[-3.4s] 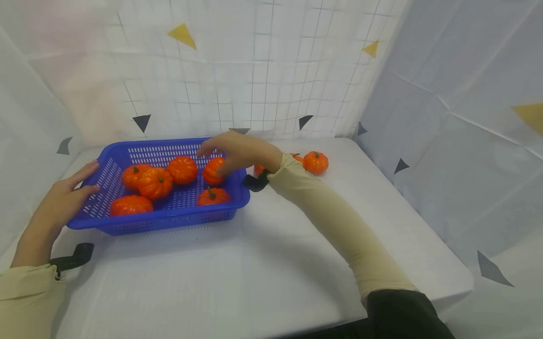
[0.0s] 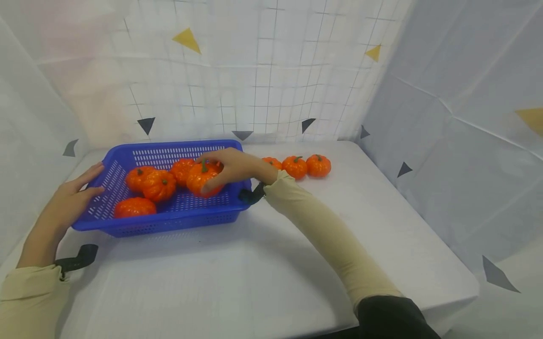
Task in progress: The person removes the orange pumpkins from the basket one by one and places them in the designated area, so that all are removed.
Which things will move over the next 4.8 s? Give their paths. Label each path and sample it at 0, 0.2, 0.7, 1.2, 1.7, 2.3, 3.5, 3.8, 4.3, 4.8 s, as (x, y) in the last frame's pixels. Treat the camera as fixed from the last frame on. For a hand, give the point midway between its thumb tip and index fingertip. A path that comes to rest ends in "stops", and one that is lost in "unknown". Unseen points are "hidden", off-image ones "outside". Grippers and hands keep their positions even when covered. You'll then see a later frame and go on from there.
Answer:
small orange pumpkin: (205, 180) (211, 175) (224, 167) (243, 168) (256, 169) (267, 175) (276, 188) stops
right hand: (204, 178) (208, 173) (222, 164) (242, 165) (256, 168) (267, 175) (278, 184) (277, 187) stops

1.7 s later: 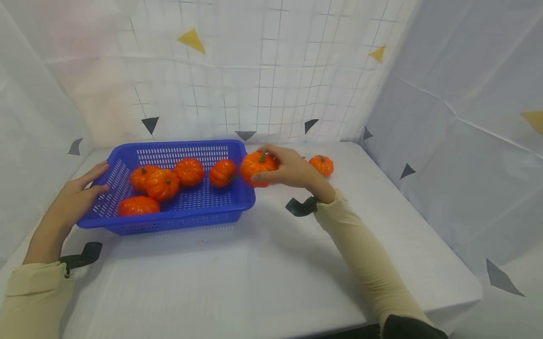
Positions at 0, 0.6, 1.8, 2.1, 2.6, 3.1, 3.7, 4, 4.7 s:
small orange pumpkin: (259, 169) (270, 176) (279, 189) stops
right hand: (259, 169) (270, 175) (281, 185) (279, 187) (278, 188) (279, 189) (282, 190) (282, 189) (285, 179)

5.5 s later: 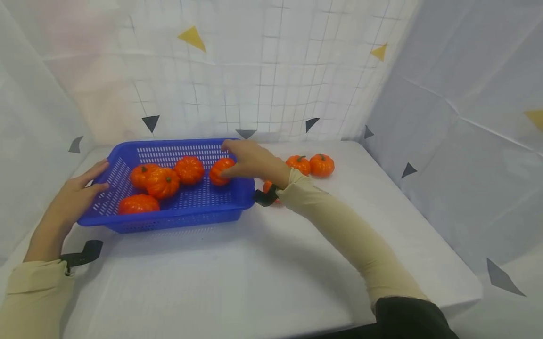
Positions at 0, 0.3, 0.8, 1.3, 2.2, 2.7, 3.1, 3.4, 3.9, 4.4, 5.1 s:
small orange pumpkin: (223, 172) (223, 172) (218, 171) (220, 172) (217, 177) (213, 173) (213, 165) (215, 164) (223, 165) (239, 165) (256, 166)
right hand: (226, 163) (219, 166) (221, 171) (218, 174) (216, 179) (210, 173) (210, 166) (211, 165) (220, 163) (235, 163) (255, 165)

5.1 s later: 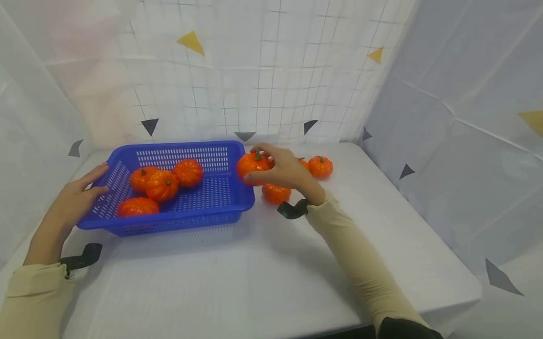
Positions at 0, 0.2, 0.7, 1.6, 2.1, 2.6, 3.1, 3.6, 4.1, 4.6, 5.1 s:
small orange pumpkin: (255, 168) (260, 167) (277, 171) (296, 178) (302, 182) (306, 187) stops
right hand: (253, 167) (257, 168) (275, 169) (293, 176) (302, 180) (306, 182) (305, 189) (305, 186) (289, 173) (238, 168) (198, 170)

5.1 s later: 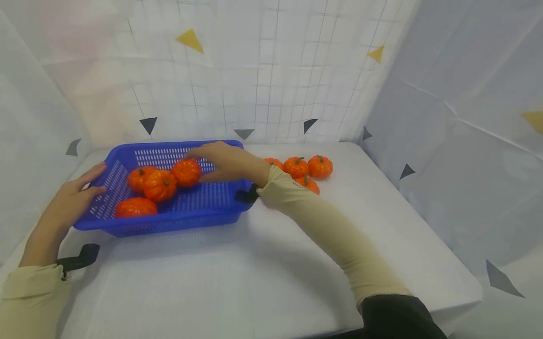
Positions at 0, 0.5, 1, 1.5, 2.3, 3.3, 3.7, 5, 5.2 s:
small orange pumpkin: (160, 186) (160, 186) (160, 186) (161, 186) (162, 193) (172, 189) (173, 184) (195, 165) (206, 163)
right hand: (197, 170) (173, 176) (170, 177) (169, 182) (167, 194) (172, 191) (173, 186) (192, 165) (203, 163)

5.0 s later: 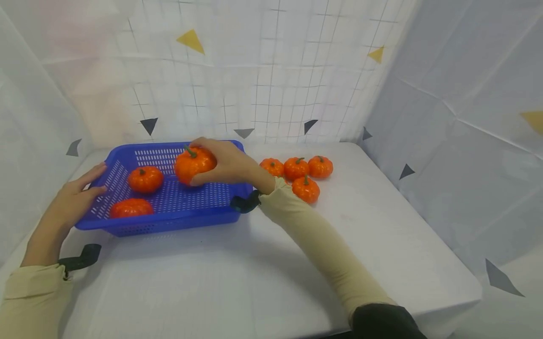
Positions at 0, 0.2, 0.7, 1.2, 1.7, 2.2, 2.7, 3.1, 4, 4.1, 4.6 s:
small orange pumpkin: (196, 166) (207, 163) (237, 156) (269, 153) (292, 155) (306, 158) (322, 164) (325, 168) (332, 178) (332, 179) (331, 185)
right hand: (193, 165) (204, 163) (236, 154) (269, 151) (291, 153) (308, 156) (322, 162) (327, 165) (336, 177) (336, 179) (334, 185)

